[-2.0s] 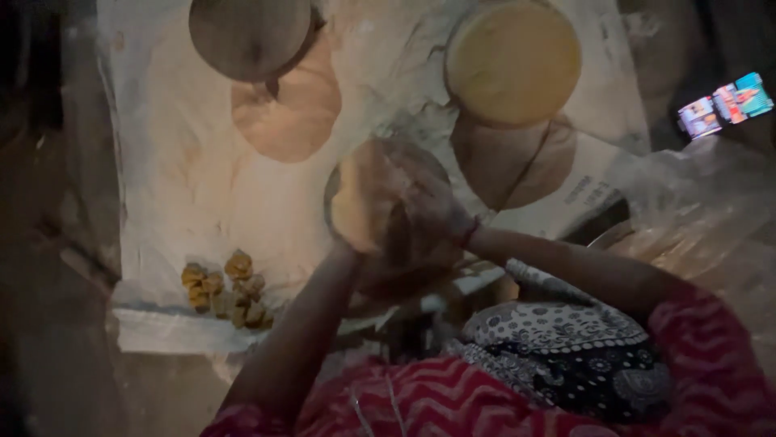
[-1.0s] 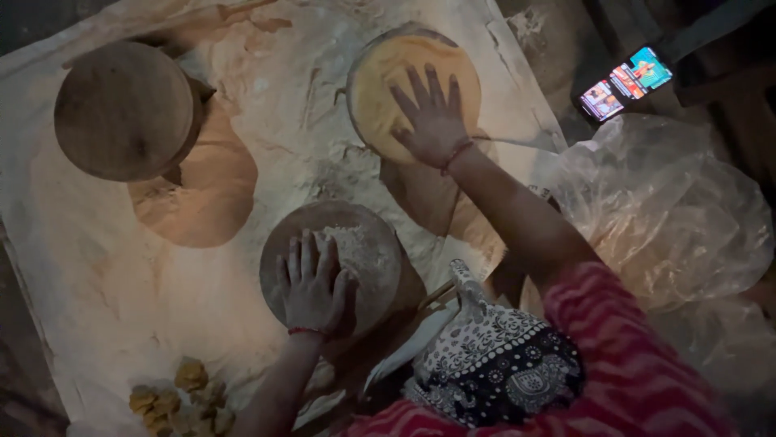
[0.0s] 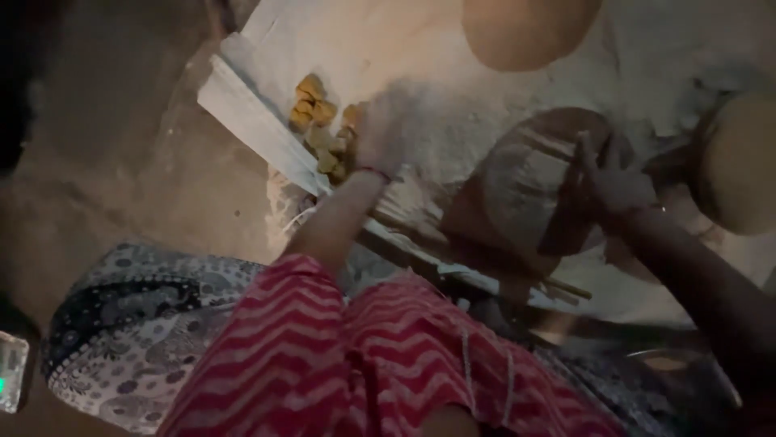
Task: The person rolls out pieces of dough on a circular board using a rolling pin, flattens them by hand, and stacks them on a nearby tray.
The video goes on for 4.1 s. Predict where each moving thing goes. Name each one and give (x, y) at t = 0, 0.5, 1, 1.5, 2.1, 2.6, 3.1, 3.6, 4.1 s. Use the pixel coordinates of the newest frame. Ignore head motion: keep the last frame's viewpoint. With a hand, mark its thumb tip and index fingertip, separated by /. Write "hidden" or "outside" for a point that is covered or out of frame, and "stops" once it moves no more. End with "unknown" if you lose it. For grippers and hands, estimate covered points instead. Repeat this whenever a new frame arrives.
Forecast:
left hand: (411, 129)/(411, 96) (339, 109)/(337, 103) (342, 94)/(349, 108) (397, 121)/(413, 117) (458, 123)/(492, 91) (475, 110)/(532, 101) (483, 116)/(531, 95) (476, 131)/(532, 147) (451, 123)/(461, 140)
right hand: (578, 192)/(585, 136) (572, 186)/(575, 136) (536, 195)/(551, 157) (433, 180)/(439, 139) (447, 153)/(480, 106) (438, 151)/(468, 105) (480, 92)/(525, 60) (452, 140)/(476, 91) (623, 189)/(611, 162)

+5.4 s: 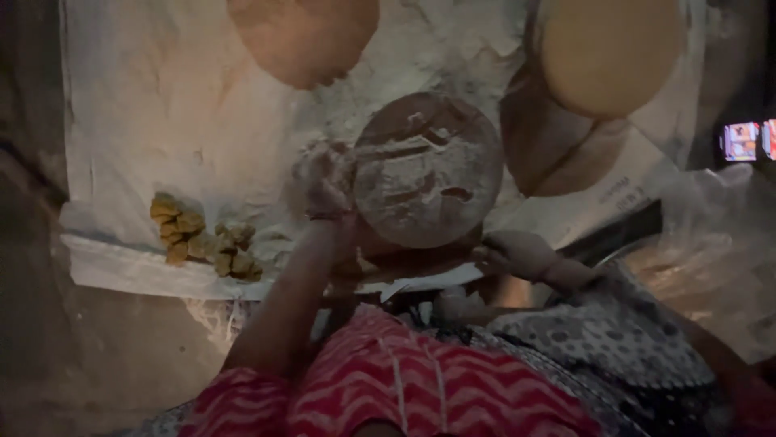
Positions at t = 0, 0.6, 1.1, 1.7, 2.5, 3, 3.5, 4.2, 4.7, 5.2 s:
yellow dough piece: hidden hidden (427, 160) (427, 160) (427, 160) (427, 160) (427, 160) (423, 158) (470, 233) (431, 103)
wooden rolling pin: (406, 263) (393, 266) (434, 150) (415, 218) (420, 130) (419, 123) (425, 152) (388, 295) (375, 302) (391, 281)
left hand: (358, 158)/(351, 136) (449, 218)/(458, 166) (361, 129)/(344, 60) (350, 204)/(342, 149) (341, 95)/(321, 36) (339, 101)/(315, 37) (356, 139)/(327, 74) (405, 126)/(404, 120) (387, 225)/(408, 214) (446, 150)/(462, 110)
right hand: (480, 255)/(483, 248) (475, 260)/(477, 238) (506, 167)/(520, 107) (486, 223)/(479, 177) (497, 149)/(506, 88) (500, 132)/(511, 77) (510, 151)/(518, 109) (470, 279)/(471, 264) (467, 285)/(461, 268) (474, 270)/(475, 256)

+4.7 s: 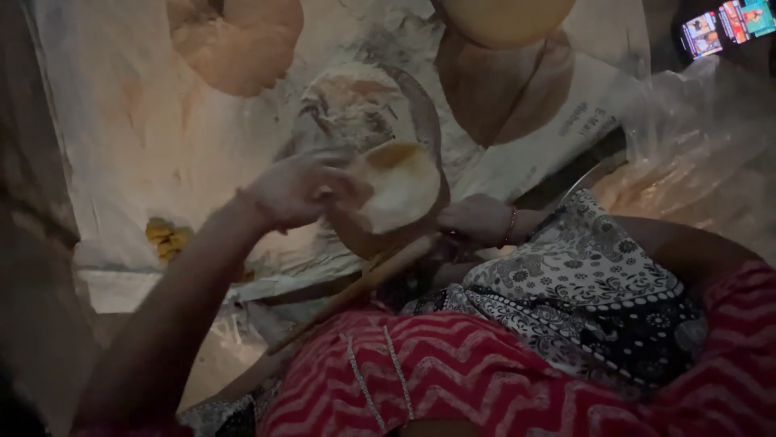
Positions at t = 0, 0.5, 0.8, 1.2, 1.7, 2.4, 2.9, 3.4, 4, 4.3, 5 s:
yellow dough piece: (395, 187) (356, 80) (362, 140) (351, 120) (351, 120) (339, 106) (352, 138) (359, 120) (359, 120) (357, 120) (362, 117)
wooden rolling pin: (367, 282) (381, 259) (388, 222) (358, 97) (363, 101) (369, 231) (370, 208) (370, 140) (375, 194) (376, 224) (359, 75)
left hand: (337, 202)/(358, 188) (395, 122)/(400, 80) (371, 193)/(379, 147) (272, 52)/(247, 11) (285, 64)/(248, 7) (369, 145)/(380, 90) (357, 167)/(326, 119) (288, 135)/(275, 89) (306, 193)/(284, 155) (379, 176)/(405, 131) (257, 34)/outside
right hand: (452, 247)/(443, 232) (456, 231)/(456, 218) (458, 204)/(460, 194) (450, 69)/(449, 14) (453, 104)/(448, 49) (452, 214)/(438, 195) (454, 191)/(447, 172) (462, 121)/(456, 79) (460, 181)/(438, 152) (457, 192)/(448, 179) (458, 27)/outside

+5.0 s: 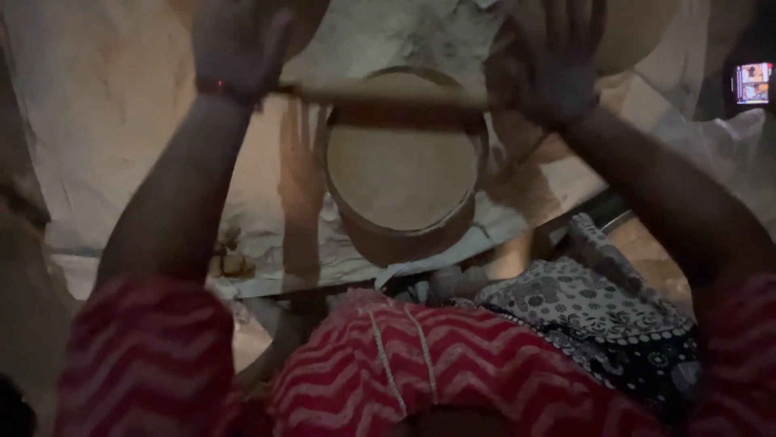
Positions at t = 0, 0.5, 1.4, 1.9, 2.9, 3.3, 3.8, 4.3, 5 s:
wooden rolling pin: (394, 96) (399, 171) (386, 247) (398, 87) (390, 210) (400, 245) (402, 174) (416, 235) (416, 235)
left hand: (287, 34)/outside (328, 140)/(306, 86) (451, 175)/(440, 117) (305, 17)/outside (391, 184)/(384, 134) (441, 166)/(421, 109) (330, 161)/(301, 100) (334, 130)/(324, 99) (385, 135)/(384, 124)
right hand: (505, 62)/(511, 5) (509, 174)/(507, 158) (478, 241)/(469, 226) (513, 64)/(525, 1) (484, 233)/(483, 219) (477, 242)/(472, 225) (495, 181)/(499, 171) (483, 160)/(465, 171) (443, 142)/(417, 122)

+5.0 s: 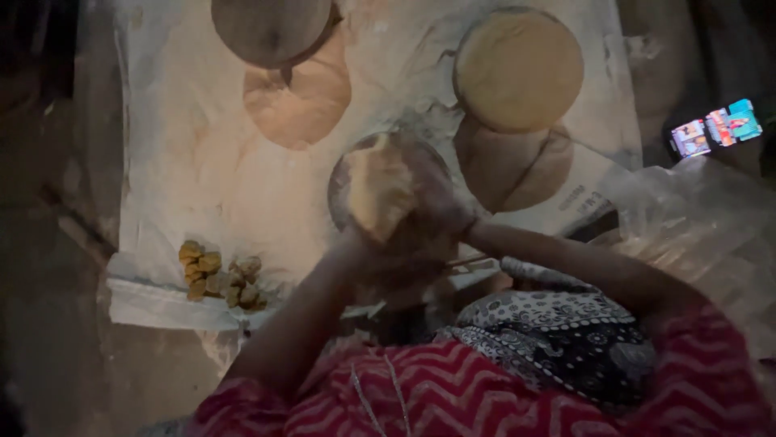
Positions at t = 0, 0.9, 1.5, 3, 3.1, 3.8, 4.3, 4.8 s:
yellow dough piece: (378, 188) (503, 51) (496, 102) stops
bunch of small yellow dough pieces: (221, 277) (221, 277) (221, 277) (185, 332) (188, 332) (213, 324) (213, 324) (237, 306)
left hand: (376, 189)/(376, 182) (387, 208)/(376, 166) (372, 211)/(362, 173) (193, 301)/(206, 290) (190, 300)/(200, 288) (244, 322)/(244, 301) (193, 305)/(185, 292) (230, 321)/(229, 309)
right hand: (405, 170)/(385, 160) (469, 82)/(480, 36) (419, 223)/(402, 186) (452, 255)/(393, 178) (452, 251)/(393, 175) (230, 345)/(213, 329) (270, 269)/(284, 280) (280, 268)/(292, 286)

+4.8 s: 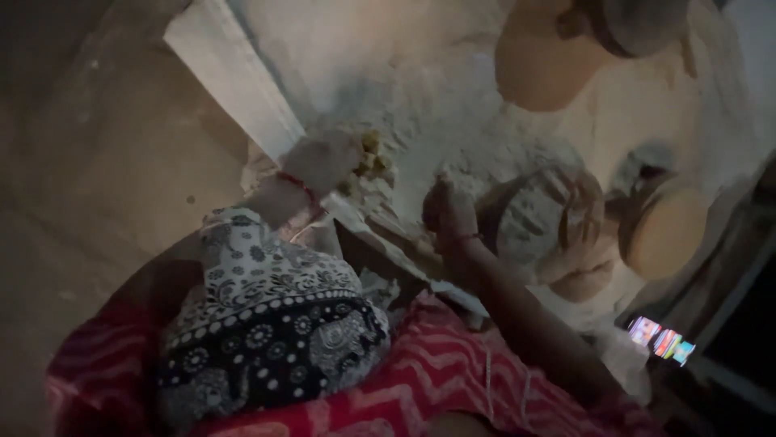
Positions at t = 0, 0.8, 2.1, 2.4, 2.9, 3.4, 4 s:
wooden rolling pin: (451, 272) (451, 272) (451, 272) (451, 272) (451, 272) (451, 272) (426, 278)
bunch of small yellow dough pieces: (366, 160) hidden (346, 148) stops
left hand: (342, 163)/(343, 150) (543, 95)/(577, 80) (589, 128)/(638, 141) (600, 177)/(644, 211) (519, 79)/(511, 76) (550, 81)/(555, 54) (502, 163)/(507, 142)
right hand: (445, 176)/(437, 198) (621, 142)/(690, 74) (612, 200)/(606, 172) (620, 211)/(594, 197) (616, 239)/(606, 230) (587, 291)/(577, 286) (506, 309)/(503, 305)

